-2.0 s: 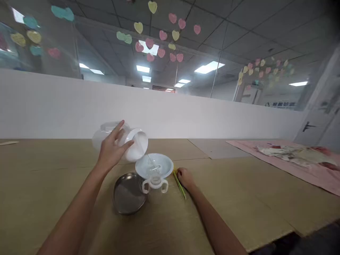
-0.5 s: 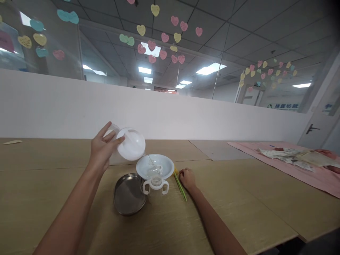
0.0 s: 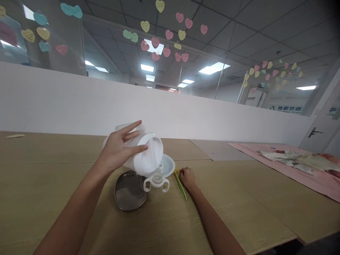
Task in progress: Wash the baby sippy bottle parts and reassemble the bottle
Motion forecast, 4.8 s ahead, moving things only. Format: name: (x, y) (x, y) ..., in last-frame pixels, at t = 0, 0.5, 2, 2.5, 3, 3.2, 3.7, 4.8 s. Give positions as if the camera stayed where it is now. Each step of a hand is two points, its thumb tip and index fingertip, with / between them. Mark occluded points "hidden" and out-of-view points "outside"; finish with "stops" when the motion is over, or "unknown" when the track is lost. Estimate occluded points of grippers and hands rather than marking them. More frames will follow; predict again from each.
translucent lidded pitcher: (135, 149) (136, 148) hidden (109, 155) stops
straw with white weight ball: hidden hidden hidden hidden hidden hidden (157, 163) (154, 150)
right hand: (183, 172)/(181, 173) (183, 173)/(181, 173) (184, 171)/(182, 173) (176, 174)/(178, 178) (176, 174)/(177, 178) (176, 170)/(179, 176) (179, 166)/(181, 174) (181, 167)/(179, 172)

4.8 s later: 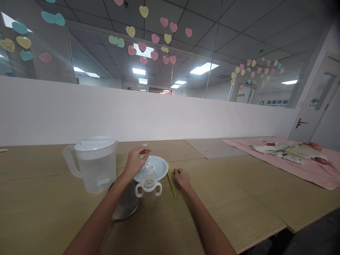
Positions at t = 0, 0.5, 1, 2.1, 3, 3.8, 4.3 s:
yellow sponge brush with green handle: (171, 182) (171, 182) (171, 182) (163, 160) (163, 162) (165, 163) (158, 168)
straw with white weight ball: (144, 154) (144, 154) (147, 159) (147, 163) (144, 166) (144, 159) (145, 160)
left hand: (148, 154)/(150, 152) (145, 153)/(149, 152) (141, 155)/(145, 153) (153, 158)/(152, 155) (149, 157)/(149, 162) (146, 150)/(149, 152) (148, 150)/(150, 153)
right hand: (175, 169)/(174, 174) (191, 163)/(176, 162) (178, 165)/(175, 171) (168, 166)/(164, 172) (166, 168)/(164, 165) (168, 166)/(168, 176) (163, 169)/(166, 177)

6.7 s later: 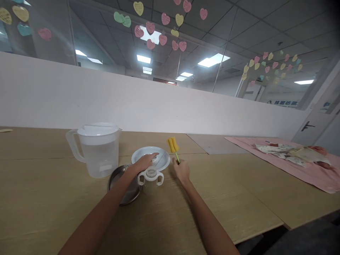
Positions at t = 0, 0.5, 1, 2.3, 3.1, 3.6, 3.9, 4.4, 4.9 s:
yellow sponge brush with green handle: (176, 153) (173, 152) (166, 158) (168, 158) (165, 159) (166, 163) (164, 158) (173, 153) (175, 153)
clear dome bottle cap: hidden (149, 159) (152, 152) (159, 151) (157, 150) (157, 156) (150, 148) (118, 172) (121, 174)
left hand: (151, 161)/(160, 155) (150, 162)/(152, 152) (154, 150)/(158, 145) (160, 155)/(165, 144) (159, 152)/(162, 141) (158, 164)/(165, 151) (151, 153)/(154, 143) (125, 174)/(124, 168) (131, 173)/(128, 167)
right hand: (174, 159)/(175, 167) (176, 157)/(174, 164) (169, 162)/(169, 163) (171, 161)/(173, 167) (167, 165)/(166, 163) (165, 164)/(168, 169) (166, 162)/(170, 168) (174, 157)/(176, 166) (174, 157)/(175, 167)

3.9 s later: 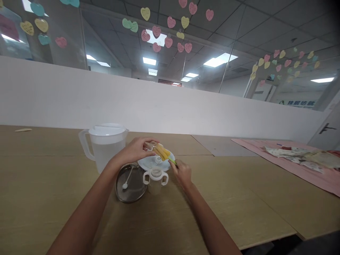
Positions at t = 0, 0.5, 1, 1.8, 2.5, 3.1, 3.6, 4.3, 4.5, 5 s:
yellow sponge brush with green handle: (168, 158) (178, 153) (180, 153) (176, 154) (172, 158) (172, 158) (173, 160) (178, 156) stops
clear dome bottle cap: (156, 148) (125, 170) (128, 172) hidden hidden hidden hidden (127, 174) (127, 174) hidden
clear silicone nipple: hidden hidden hidden (153, 159) (157, 149) (161, 147) (160, 150) (142, 154) (134, 175) (135, 182)
left hand: (156, 153)/(159, 143) (132, 172)/(130, 166) (137, 171)/(134, 166) (152, 160)/(154, 161) (157, 147)/(158, 145) (160, 145)/(162, 144) (160, 148)/(162, 144) (143, 157)/(152, 149) (136, 172)/(141, 163) (141, 169)/(145, 163)
right hand: (170, 162)/(175, 168) (178, 157)/(180, 167) (179, 157)/(179, 167) (176, 159)/(179, 168) (175, 163)/(176, 168) (176, 162)/(177, 165) (176, 163)/(175, 164) (182, 162)/(182, 163) (182, 163)/(182, 165) (182, 163)/(182, 166)

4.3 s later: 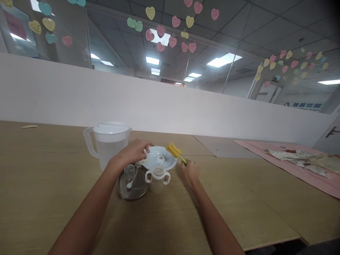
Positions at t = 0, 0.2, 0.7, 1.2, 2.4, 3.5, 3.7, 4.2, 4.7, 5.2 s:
yellow sponge brush with green handle: (180, 156) (179, 156) (179, 156) (178, 155) (177, 157) (176, 162) (174, 162) (170, 160) (176, 158) (176, 157)
clear silicone nipple: (145, 152) (137, 173) (138, 180) (138, 180) (138, 180) (138, 180) (138, 180) (138, 180) (138, 180) hidden
white screw collar ring: (161, 159) (161, 159) (161, 159) (159, 159) (164, 155) (169, 160) (170, 154) (160, 154) (135, 170) (138, 181)
left hand: (145, 156)/(154, 148) (139, 170)/(144, 162) (143, 168)/(148, 162) (155, 161)/(162, 157) (166, 155)/(165, 156) (169, 166)/(173, 155) (169, 159)/(173, 149) (162, 159)/(163, 150) (142, 170)/(140, 166) (150, 171)/(145, 168)
right hand: (184, 162)/(184, 163) (183, 163)/(183, 165) (184, 163)/(184, 166) (183, 162)/(183, 165) (180, 161)/(181, 166) (180, 161)/(178, 164) (176, 166)/(174, 166) (174, 163)/(177, 165) (180, 161)/(184, 167) (181, 163)/(183, 167)

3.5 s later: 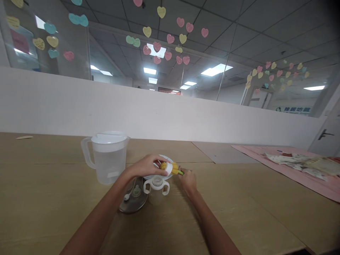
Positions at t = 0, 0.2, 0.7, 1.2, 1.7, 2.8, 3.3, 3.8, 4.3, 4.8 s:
yellow sponge brush with green handle: (176, 170) (174, 170) (169, 168) (175, 166) (175, 165) (174, 161) (164, 168) (167, 171) (182, 168) (180, 171)
clear sippy bottle with white handles: (157, 188) (157, 188) (157, 188) (157, 188) (157, 188) (148, 157) (152, 163) (152, 165) (147, 157) (170, 195)
white screw collar ring: (168, 169) (169, 162) (159, 163) (134, 180) (137, 191) stops
left hand: (168, 174)/(172, 163) (168, 168)/(171, 156) (161, 168)/(161, 158) (141, 179)/(139, 175) (149, 180)/(144, 177) (157, 162)/(158, 150) (155, 167)/(162, 162) (159, 164)/(165, 162) (154, 160)/(161, 151) (179, 196)/(181, 170)
right hand: (180, 168)/(178, 172) (176, 174)/(174, 174) (174, 171)/(177, 173) (179, 168)/(183, 174) (181, 171)/(183, 175) (182, 170)/(180, 171) (170, 172)/(172, 176) (167, 170)/(169, 177) (187, 171)/(188, 176) (183, 175)/(184, 178)

